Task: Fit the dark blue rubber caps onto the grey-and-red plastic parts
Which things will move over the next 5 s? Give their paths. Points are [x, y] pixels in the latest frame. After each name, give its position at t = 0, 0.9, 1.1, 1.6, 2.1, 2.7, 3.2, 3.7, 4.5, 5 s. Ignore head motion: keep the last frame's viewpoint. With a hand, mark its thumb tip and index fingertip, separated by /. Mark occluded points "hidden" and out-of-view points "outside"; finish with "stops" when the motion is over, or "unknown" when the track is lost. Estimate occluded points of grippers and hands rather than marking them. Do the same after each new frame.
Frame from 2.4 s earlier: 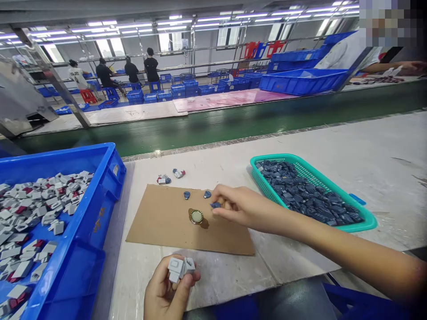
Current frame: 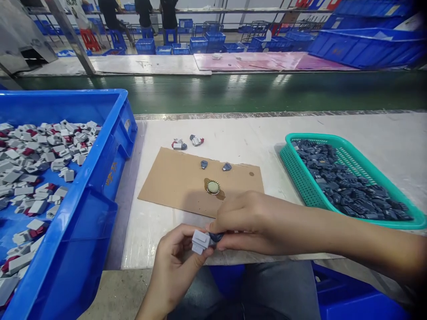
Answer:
grey-and-red plastic part: [201, 241] [191, 256] [179, 262] [174, 268] [188, 259] [193, 258] [198, 251] stops
dark blue rubber cap: [216, 236] [223, 225] [224, 229] [224, 244] [207, 262] [204, 263] [225, 251] [262, 226] [324, 185] [218, 188]
left hand: [211, 241]/[208, 233] [176, 236]/[187, 242] [156, 245]/[180, 249] [148, 251]/[178, 256] [169, 244]/[185, 247] [181, 238]/[196, 252] [183, 228]/[198, 243] [185, 226]/[197, 241] [180, 226]/[193, 243] [179, 224]/[195, 244]
right hand: [220, 243]/[214, 242] [226, 232]/[219, 224] [230, 239]/[219, 223] [230, 259]/[220, 240] [211, 276]/[206, 260] [208, 277]/[220, 269] [234, 180]/[209, 183] [227, 256]/[228, 259] [319, 192]/[311, 182] [221, 185]/[212, 186]

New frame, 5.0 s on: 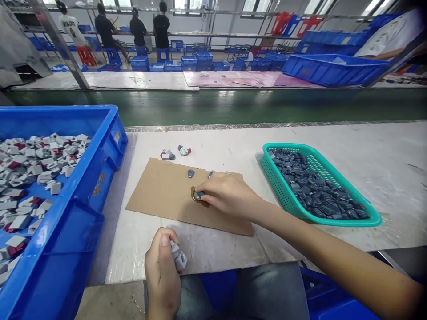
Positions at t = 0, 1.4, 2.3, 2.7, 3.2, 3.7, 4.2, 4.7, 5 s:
grey-and-red plastic part: [178, 256] [170, 252] [178, 251] [173, 249] [167, 247] [160, 245] [139, 239] [144, 238] [144, 239]
dark blue rubber cap: [201, 195] [177, 255] [184, 254] [174, 254] [170, 252] [168, 246] [140, 232] [142, 241] [143, 246]
left hand: [162, 231]/[178, 251] [155, 232]/[172, 247] [163, 234]/[180, 243] [169, 234]/[181, 250] [165, 231]/[180, 242] [150, 222]/[165, 237] [142, 215]/[142, 244] [144, 216]/[148, 241] [140, 218]/[150, 238]
right hand: [204, 192]/[196, 193] [183, 260]/[175, 248] [159, 193]/[142, 202] [161, 202]/[146, 217] [159, 200]/[148, 212] [180, 169]/[161, 174] [141, 226]/[128, 228] [143, 234]/[141, 243] [147, 240]/[146, 248]

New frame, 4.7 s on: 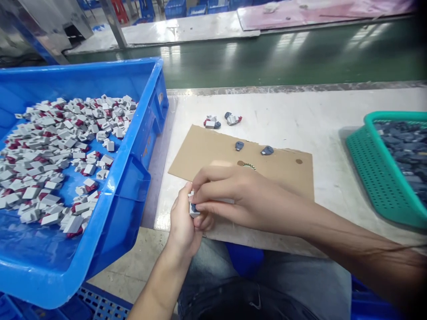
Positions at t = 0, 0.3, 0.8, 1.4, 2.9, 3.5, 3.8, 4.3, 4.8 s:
grey-and-red plastic part: [192, 204] [193, 206] hidden hidden [298, 187] [330, 200] [349, 184] [363, 113] [395, 109]
dark blue rubber cap: [194, 207] [195, 211] hidden hidden [290, 171] [330, 212] [343, 199] [346, 118] [394, 91]
left hand: [190, 184]/[198, 208] [188, 185]/[199, 206] [204, 161]/[198, 172] [215, 162]/[198, 166] [297, 201]/[281, 182] [284, 207]/[320, 186] [265, 188]/[250, 140] [178, 169]/[215, 131] [183, 168]/[223, 145]
right hand: [199, 201]/[196, 209] [204, 207]/[201, 214] [325, 130]/[304, 120] [422, 134]/[386, 126] [324, 201]/[285, 205] [400, 191]/[329, 193] [391, 176]/[324, 155] [378, 122]/[350, 100] outside/[376, 101]

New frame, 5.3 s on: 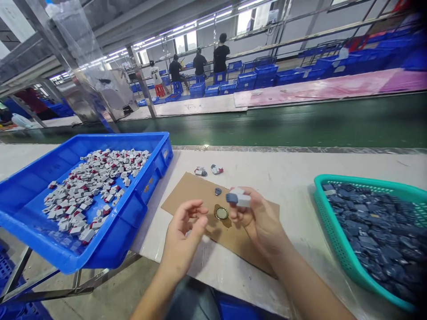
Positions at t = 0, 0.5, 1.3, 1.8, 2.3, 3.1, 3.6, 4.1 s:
grey-and-red plastic part: [241, 198] [232, 218] [250, 219] hidden hidden hidden hidden [261, 215]
dark blue rubber cap: [232, 198] [221, 221] [242, 224] [255, 217] hidden hidden hidden [255, 215]
left hand: [204, 214]/[201, 202] [239, 234]/[224, 201] [241, 240]/[242, 204] [201, 232]/[205, 216] [202, 233]/[204, 219] [205, 233]/[206, 220] [202, 227]/[205, 217] [198, 229]/[202, 217]
right hand: [255, 193]/[237, 191] [248, 218]/[226, 212] [241, 192]/[237, 210] [249, 198]/[261, 214] [246, 199]/[257, 212] [242, 196]/[259, 217] [246, 196]/[259, 219] [251, 193]/[253, 211]

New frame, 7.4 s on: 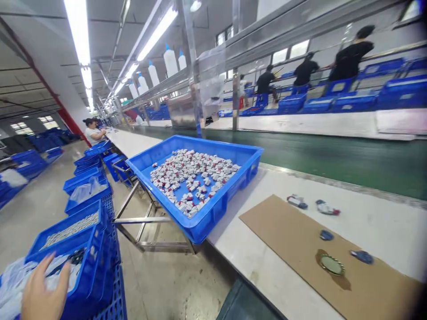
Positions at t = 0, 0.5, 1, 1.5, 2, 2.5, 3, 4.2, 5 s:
grey-and-red plastic part: hidden hidden [202, 174] [312, 249] [309, 264] [296, 248] [284, 244] [287, 248] [285, 243]
dark blue rubber cap: hidden hidden hidden [415, 295] [349, 266] [331, 267] [334, 268] [306, 252] [301, 246]

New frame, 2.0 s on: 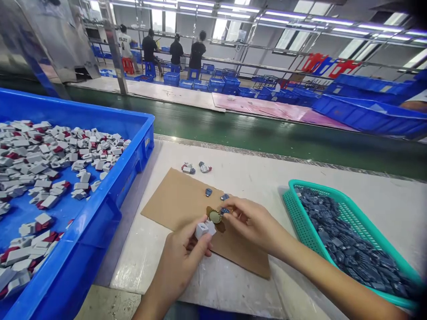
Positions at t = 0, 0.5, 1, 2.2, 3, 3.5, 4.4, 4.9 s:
grey-and-red plastic part: [205, 229] [196, 225] [186, 226] [189, 232] [187, 226] [214, 258] [251, 217] [251, 222]
dark blue rubber cap: [224, 212] [215, 217] [216, 216] [206, 232] [201, 227] [227, 271] [252, 226] [252, 234]
left hand: [210, 234]/[209, 216] [188, 224]/[196, 209] [199, 233]/[187, 207] [203, 241]/[191, 220] [200, 234]/[192, 218] unknown
right hand: [227, 214]/[220, 210] [219, 215]/[216, 219] [219, 216]/[218, 218] [205, 237]/[208, 233] [206, 227]/[204, 219] [223, 248]/[207, 270] [252, 216]/[249, 216] [245, 223]/[244, 218]

